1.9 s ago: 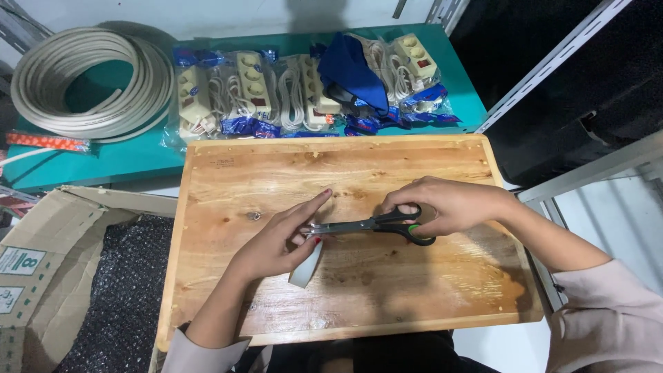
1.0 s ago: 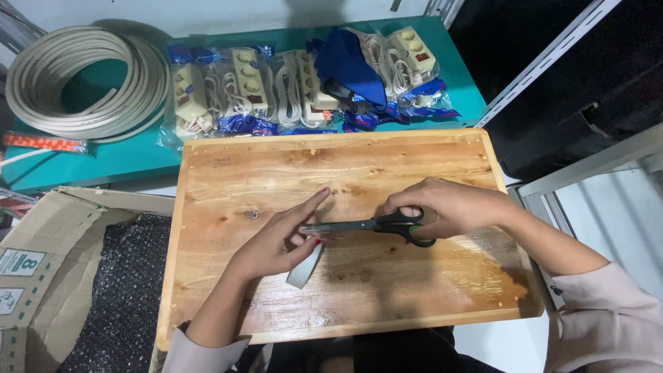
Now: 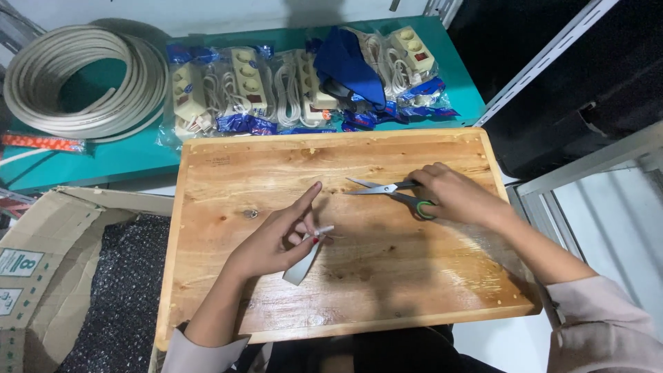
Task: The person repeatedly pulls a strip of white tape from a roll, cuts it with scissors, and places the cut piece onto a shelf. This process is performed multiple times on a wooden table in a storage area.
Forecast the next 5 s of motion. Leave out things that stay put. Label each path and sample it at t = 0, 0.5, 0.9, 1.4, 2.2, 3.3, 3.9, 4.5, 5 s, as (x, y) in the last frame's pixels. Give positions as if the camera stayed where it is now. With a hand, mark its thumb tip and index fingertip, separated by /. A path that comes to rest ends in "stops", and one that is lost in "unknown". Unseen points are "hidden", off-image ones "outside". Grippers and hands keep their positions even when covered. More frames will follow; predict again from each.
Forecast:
black and green scissors: (394, 191) (374, 199) (158, 209) stops
roll of white tape: (301, 261) (302, 252) (297, 249) (300, 245) (300, 244) (161, 157) (142, 99) (155, 93) (151, 90)
small piece of clear tape: hidden hidden (312, 179) (325, 177) hidden (67, 1) outside outside hidden
left hand: (313, 241)/(320, 185) (312, 236)/(316, 181) (312, 226)/(315, 181) (315, 217)/(317, 175) (311, 243)/(326, 208) (142, 99)/(171, 98) (106, 27)/(135, 30) (124, 21)/(149, 25) (127, 22)/(143, 20)
right hand: (420, 211)/(409, 180) (379, 189)/(358, 162) (308, 174)/(307, 171) (324, 177)/(326, 175) (307, 199)/(310, 178) (82, 7)/(79, 0) outside outside outside

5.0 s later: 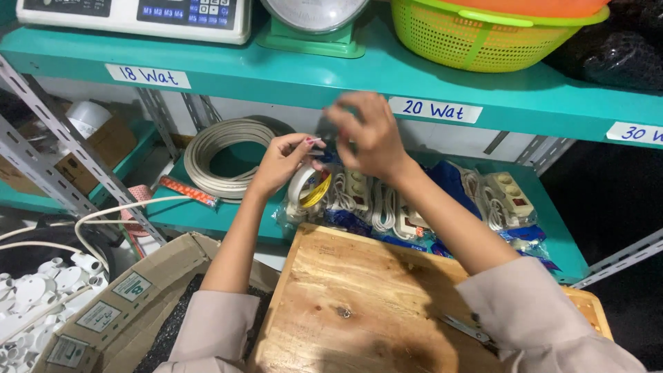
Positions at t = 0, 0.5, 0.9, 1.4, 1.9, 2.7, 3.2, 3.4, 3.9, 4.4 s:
black and green scissors: (479, 336) (479, 336) (479, 336) (479, 336) (479, 336) (479, 336) (479, 336) (479, 336) (501, 345) (499, 342)
roll of white tape: (309, 186) (298, 190) (292, 191) (305, 181) (304, 182) (310, 181) (313, 182) (315, 186) (346, 249) (428, 343)
small piece of clear tape: hidden hidden (299, 143) (300, 94) (301, 99) (307, 97) hidden hidden hidden hidden
left hand: (315, 141)/(325, 141) (316, 151)/(322, 154) (315, 146)/(318, 156) (308, 131)/(318, 144) (306, 136)/(317, 147) (307, 132)/(318, 142) (310, 133)/(321, 132) (314, 140)/(315, 119) (345, 229)/(359, 191) (442, 316)/(447, 317)
right hand: (341, 130)/(327, 114) (314, 155)/(299, 148) (306, 148)/(300, 144) (305, 96)/(300, 94) (310, 88)/(316, 108) (314, 80)/(314, 64) (312, 58)/(330, 88) (328, 142)/(335, 140) (478, 324)/(471, 306) (505, 360)/(501, 329)

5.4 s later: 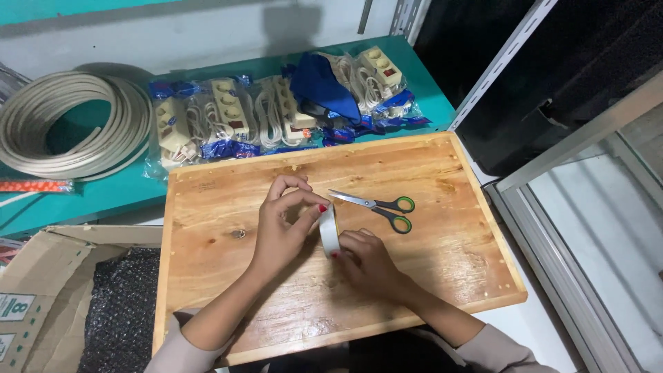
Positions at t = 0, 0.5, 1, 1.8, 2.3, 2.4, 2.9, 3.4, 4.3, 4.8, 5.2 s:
black and green scissors: (375, 206) (375, 206) (375, 207) (380, 208) (404, 202) (406, 203) (374, 236) (370, 228) (368, 230) (364, 234) (369, 228)
roll of white tape: (328, 230) (327, 236) (318, 240) (323, 226) (344, 234) (334, 236) (339, 242) (324, 244) (321, 241) (320, 239) (329, 229)
left hand: (322, 207)/(326, 204) (321, 204)/(331, 200) (332, 206)/(338, 205) (327, 205)/(337, 204) (335, 211)/(347, 212) (335, 211)/(346, 214) (335, 214)/(348, 217) (338, 215)/(349, 219) (334, 216)/(345, 218) (320, 207)/(334, 208) (300, 187)/(313, 180)
right hand: (331, 250)/(344, 261) (332, 244)/(332, 250) (404, 216)/(396, 200) (406, 221)/(397, 205) (429, 218)/(414, 196) (429, 221)/(415, 197) (404, 260)/(383, 226) (405, 241)/(378, 216) (402, 242)/(378, 225) (399, 244)/(372, 228) (404, 251)/(383, 209)

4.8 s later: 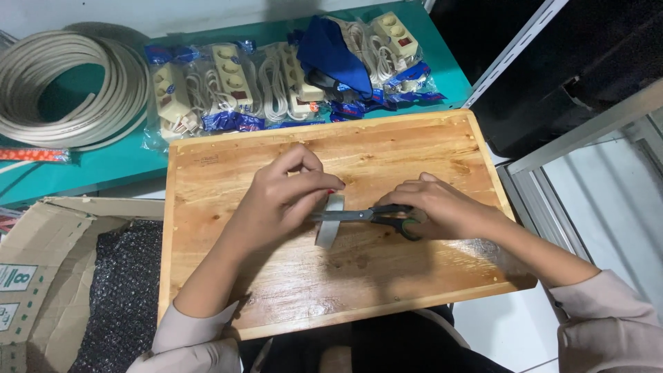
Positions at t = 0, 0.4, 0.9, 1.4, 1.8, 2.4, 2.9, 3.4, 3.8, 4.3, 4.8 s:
black and green scissors: (372, 216) (376, 208) (363, 209) (362, 211) (363, 206) (319, 185) (309, 187) stops
roll of white tape: (329, 222) (335, 208) (331, 207) (331, 209) (328, 202) (300, 188) (293, 189) stops
small piece of clear tape: hidden (305, 163) (294, 158) (294, 161) (294, 162) (272, 142) (253, 138) (261, 140) (265, 136) (284, 101) (255, 63)
left hand: (328, 186)/(342, 188) (307, 164)/(321, 157) (295, 159)/(308, 149) (296, 162)/(309, 155) (295, 162)/(307, 156) (273, 142)/(285, 134) (258, 140)/(275, 131) (257, 146)/(276, 130) (265, 151)/(240, 72) (287, 147)/(291, 137) (253, 120)/(254, 110)
right hand: (407, 226)/(379, 209) (410, 232)/(391, 189) (381, 229)/(372, 194) (379, 235)/(372, 197) (381, 234)/(370, 199) (336, 210)/(335, 183) (334, 198)/(328, 170) (269, 147)/(265, 139) (273, 134)/(267, 135) (290, 100)/(284, 101) (262, 57)/(257, 63)

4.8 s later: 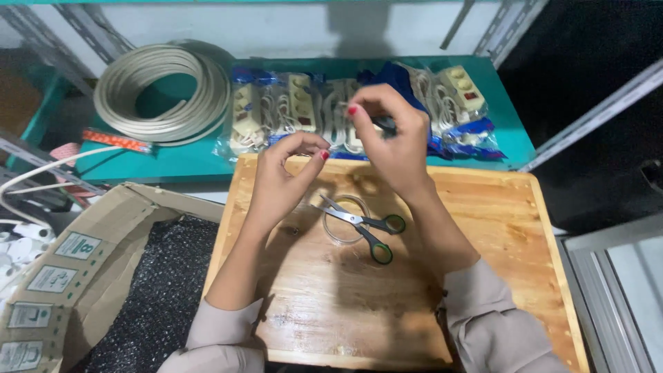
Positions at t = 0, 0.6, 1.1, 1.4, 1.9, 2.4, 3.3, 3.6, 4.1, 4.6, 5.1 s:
black and green scissors: (360, 222) (360, 222) (360, 222) (360, 222) (360, 222) (360, 222) (360, 222) (360, 222) (375, 226) (415, 208) (417, 204)
roll of white tape: (346, 219) (346, 219) (346, 219) (346, 219) (346, 219) (346, 219) (346, 219) (346, 219) (352, 225) (356, 224) (384, 247)
small piece of clear tape: (345, 108) outside outside outside outside outside hidden hidden hidden hidden hidden
left hand: (327, 154)/(330, 145) (221, 64)/(226, 64) (221, 43)/(222, 36) (219, 42)/(219, 37) (221, 42)/(224, 40) (221, 45)/(225, 43) (281, 86)/(279, 74) (354, 197)/(358, 151) (355, 258)/(358, 183) (361, 252)/(362, 192) (391, 278)/(376, 206)
right hand: (352, 104)/(347, 108) outside outside outside outside outside (290, 95)/(285, 63) (380, 223)/(373, 190) (391, 254)/(393, 224) (422, 238)/(433, 214) (391, 263)/(392, 218)

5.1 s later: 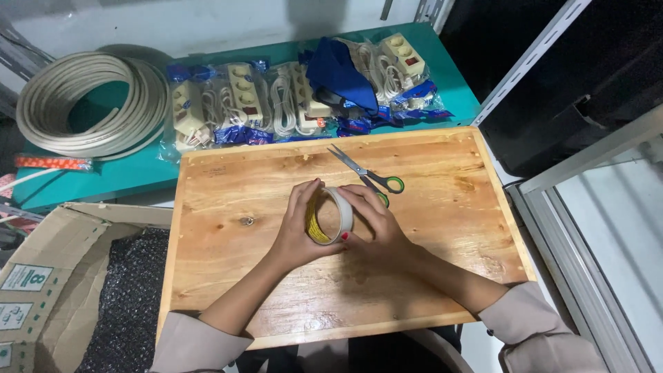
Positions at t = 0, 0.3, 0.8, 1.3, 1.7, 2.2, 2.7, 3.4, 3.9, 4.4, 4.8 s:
roll of white tape: (328, 216) (326, 213) (319, 209) (335, 209) (341, 208) (344, 203) (351, 219) (333, 219) (333, 220) (330, 221) (332, 226)
left hand: (347, 247)/(321, 179) (348, 242)/(318, 180) (336, 233)/(316, 181) (341, 238)/(326, 181) (344, 246)/(334, 189) (341, 235)/(330, 195) (345, 246)/(324, 218) (339, 249)/(328, 188) (341, 248)/(326, 187) (344, 247)/(326, 188) (344, 255)/(340, 189)
right hand: (340, 231)/(337, 188) (340, 227)/(336, 193) (337, 234)/(323, 215) (332, 236)/(340, 188) (354, 219)/(351, 178) (370, 196)/(355, 175) (377, 189)/(351, 197) (338, 240)/(338, 206) (341, 231)/(343, 213) (345, 230)/(346, 218) (341, 243)/(341, 220)

